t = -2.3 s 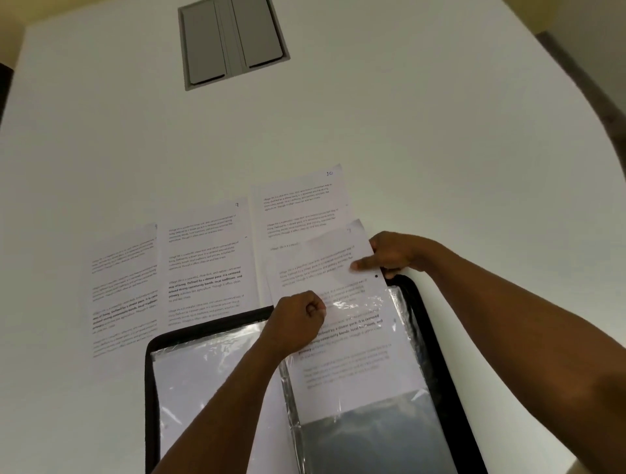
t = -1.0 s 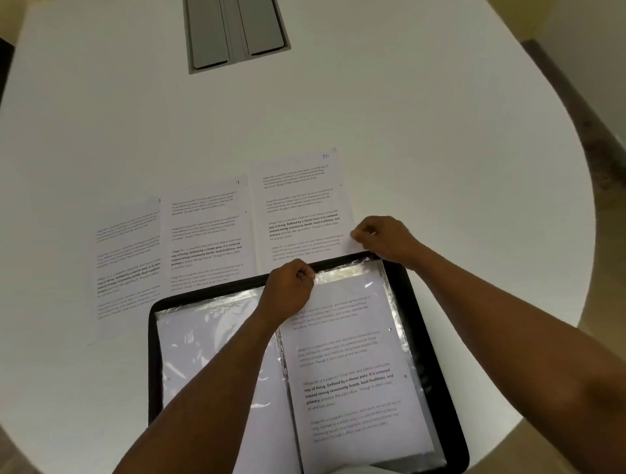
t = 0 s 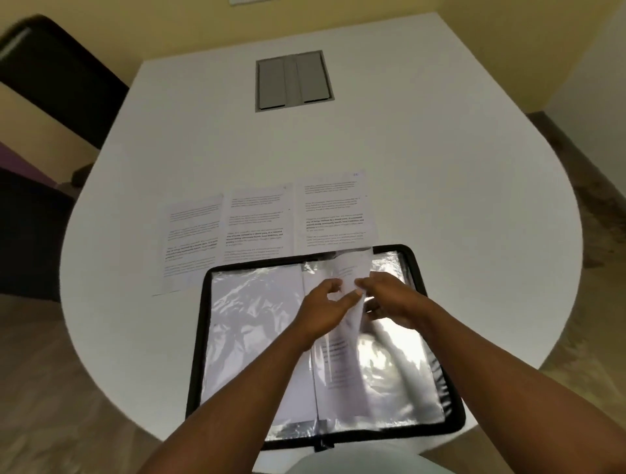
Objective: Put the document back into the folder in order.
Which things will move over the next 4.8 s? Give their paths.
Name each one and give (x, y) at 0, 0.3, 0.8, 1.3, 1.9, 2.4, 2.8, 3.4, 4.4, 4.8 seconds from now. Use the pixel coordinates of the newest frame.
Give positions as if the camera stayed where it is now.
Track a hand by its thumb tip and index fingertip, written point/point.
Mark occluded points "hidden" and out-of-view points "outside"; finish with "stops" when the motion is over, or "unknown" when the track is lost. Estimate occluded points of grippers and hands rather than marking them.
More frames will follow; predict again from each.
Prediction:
printed paper sheet: (344, 340) (296, 354) (259, 347) (262, 348) (264, 330) stops
printed paper sheet numbered 8: (192, 242) (192, 242) (192, 242) (192, 242) (192, 242) (198, 241) (199, 243) (162, 225) (284, 228) (363, 264)
black folder with clear plastic sleeves: (315, 350) (322, 351) (319, 347) (324, 344) (326, 329) stops
left hand: (360, 289)/(345, 280) (304, 298)/(297, 284) (212, 334)/(220, 325) (234, 339)/(224, 317) (175, 267)/(157, 261) (190, 244)/(157, 243) (186, 242)/(157, 247) (140, 234)/(127, 240) (234, 240)/(237, 230) (317, 270)/(320, 260)
right hand: (356, 281)/(346, 286) (306, 271)/(299, 296) (280, 330)/(280, 315) (267, 362)/(264, 320) (215, 270)/(223, 252) (208, 211)/(211, 193) (208, 207)/(211, 187) (160, 181)/(162, 174) (317, 207)/(322, 206) (401, 243)/(401, 242)

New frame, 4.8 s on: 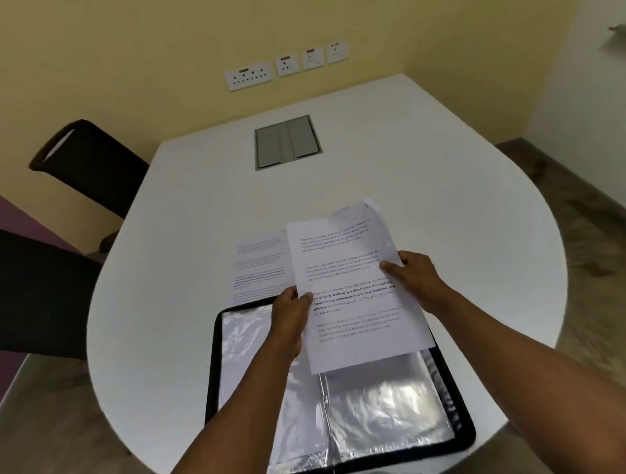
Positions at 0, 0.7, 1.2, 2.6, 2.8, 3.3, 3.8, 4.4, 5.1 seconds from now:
printed paper sheet numbered 8: (352, 287) (393, 246) (382, 238) (374, 202) (371, 201) (343, 228) (344, 241) (349, 239) (345, 281)
black folder with clear plastic sleeves: (325, 383) (318, 373) (319, 381) (318, 373) (318, 374) (317, 369) stops
left hand: (310, 296)/(312, 287) (339, 304)/(332, 290) (338, 301)/(334, 298) (355, 302)/(347, 293) (348, 295)/(348, 293) (346, 280)/(345, 284) (335, 289)/(335, 292) (320, 292)/(324, 295) (328, 289)/(331, 292)
right hand: (381, 264)/(382, 264) (422, 239)/(424, 238) (406, 230)/(409, 230) (390, 219)/(394, 214) (386, 218)/(391, 212) (366, 234)/(367, 228) (367, 240)/(366, 235) (372, 241)/(371, 236) (374, 274)/(368, 271)

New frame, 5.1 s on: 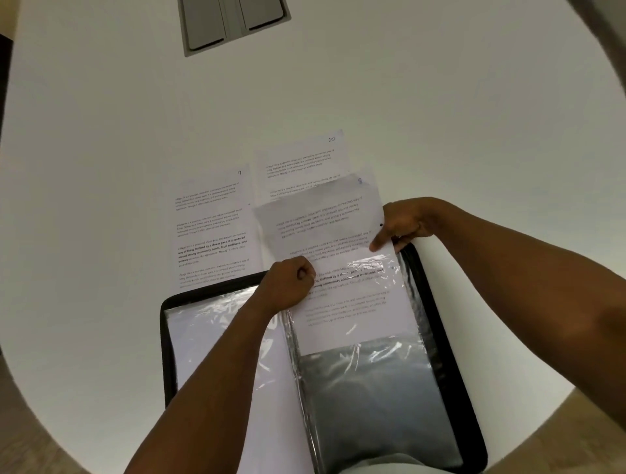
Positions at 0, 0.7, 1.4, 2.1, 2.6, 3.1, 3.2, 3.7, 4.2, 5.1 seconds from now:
printed paper sheet numbered 8: (333, 264) (359, 335) (369, 371) (357, 385) (253, 448) (233, 407) (235, 404) (223, 374) stops
black folder with clear plastic sleeves: (298, 373) (298, 371) (299, 372) (302, 385) (300, 402) (310, 369) (312, 366) stops
left hand: (308, 276)/(312, 278) (317, 272)/(320, 276) (314, 272)/(316, 277) (345, 344)/(332, 318) (218, 398)/(225, 368) (167, 396)/(172, 393) (169, 395)/(159, 371) (219, 367)/(200, 334) (185, 277)/(168, 267) (199, 238)/(162, 238)
right hand: (374, 251)/(365, 242) (368, 261)/(372, 253) (377, 222)/(382, 234) (360, 316)/(349, 315) (229, 344)/(220, 348) (263, 398)/(258, 343) (262, 407)/(255, 344) (236, 376)/(240, 328) (227, 286)/(238, 261) (236, 201)/(249, 195)

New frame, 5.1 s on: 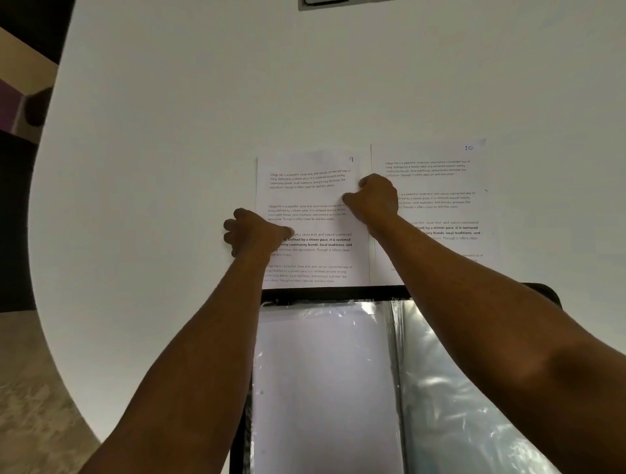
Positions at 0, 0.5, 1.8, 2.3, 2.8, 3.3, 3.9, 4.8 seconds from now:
printed paper sheet numbered 9: (309, 227) (309, 205) outside outside outside (609, 167) (558, 152) (486, 192)
black folder with clear plastic sleeves: (400, 391) (400, 391) (400, 391) (378, 389) (377, 394) (380, 399) stops
left hand: (295, 228)/(249, 219) (262, 196)/(258, 199) (457, 374)/(440, 331) (451, 335)/(449, 295) (459, 328)/(463, 329) (465, 308)/(471, 312) (473, 312)/(472, 318) (480, 317)/(482, 314)
right hand: (349, 196)/(360, 191) (353, 188)/(362, 189) outside outside outside outside (595, 182)/(608, 174) (536, 214)/(532, 202)

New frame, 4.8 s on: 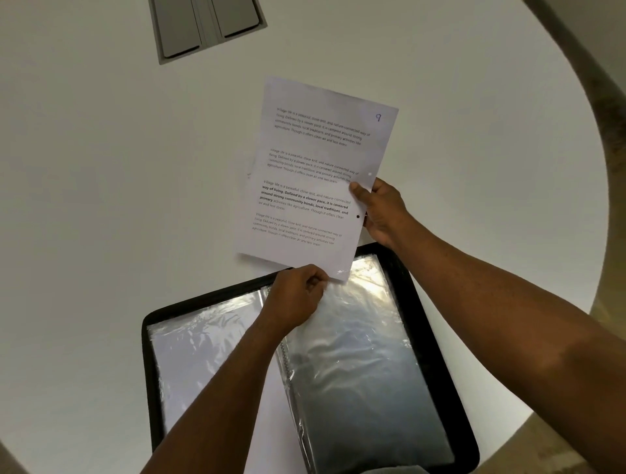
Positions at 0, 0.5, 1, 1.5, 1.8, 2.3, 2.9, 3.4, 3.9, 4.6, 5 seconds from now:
printed paper sheet numbered 9: (315, 179) (315, 204) (322, 204) (314, 245) (312, 235) (320, 257) (320, 260) (328, 289) (336, 292) (343, 333) (352, 352)
left hand: (322, 281)/(326, 278) (313, 290)/(312, 289) (297, 294)/(301, 296) (299, 286)/(300, 287) (333, 279)/(327, 282) (343, 272)/(342, 276) (349, 259)/(346, 267) (347, 258)/(343, 267) (346, 270)/(342, 271) (337, 268)/(334, 266) (297, 278)/(301, 280)
right hand: (349, 187)/(349, 178) (350, 193)/(349, 184) (355, 192)/(352, 184) (348, 231)/(344, 223) (344, 218)/(341, 213) (347, 236)/(345, 230) (348, 241)/(343, 235) (347, 239)/(355, 242) (354, 240)/(356, 239) (340, 240)/(341, 236) (341, 256)/(340, 259)

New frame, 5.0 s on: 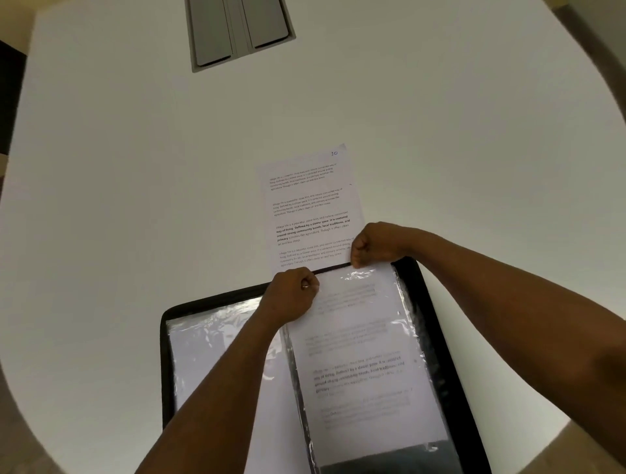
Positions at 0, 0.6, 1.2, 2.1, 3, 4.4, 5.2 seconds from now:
printed paper sheet numbered 9: (364, 362) (367, 382) (365, 379) (250, 392) (269, 375) stops
printed paper sheet numbered 10: (309, 211) (309, 211) (309, 211) (309, 211) (309, 211) (315, 210) (312, 174)
black folder with clear plastic sleeves: (298, 383) (299, 385) (302, 386) (292, 400) (308, 374) stops
left hand: (313, 284)/(316, 286) (308, 285)/(312, 286) (308, 303)/(293, 277) (178, 418)/(196, 401) (239, 400)/(219, 362) (298, 226)/(266, 219) (246, 179)/(246, 178)
right hand: (358, 265)/(356, 267) (369, 250)/(380, 257) (392, 338)/(411, 341) (197, 367)/(206, 375) (258, 422)/(255, 366) (344, 204)/(361, 196) (366, 155)/(373, 155)

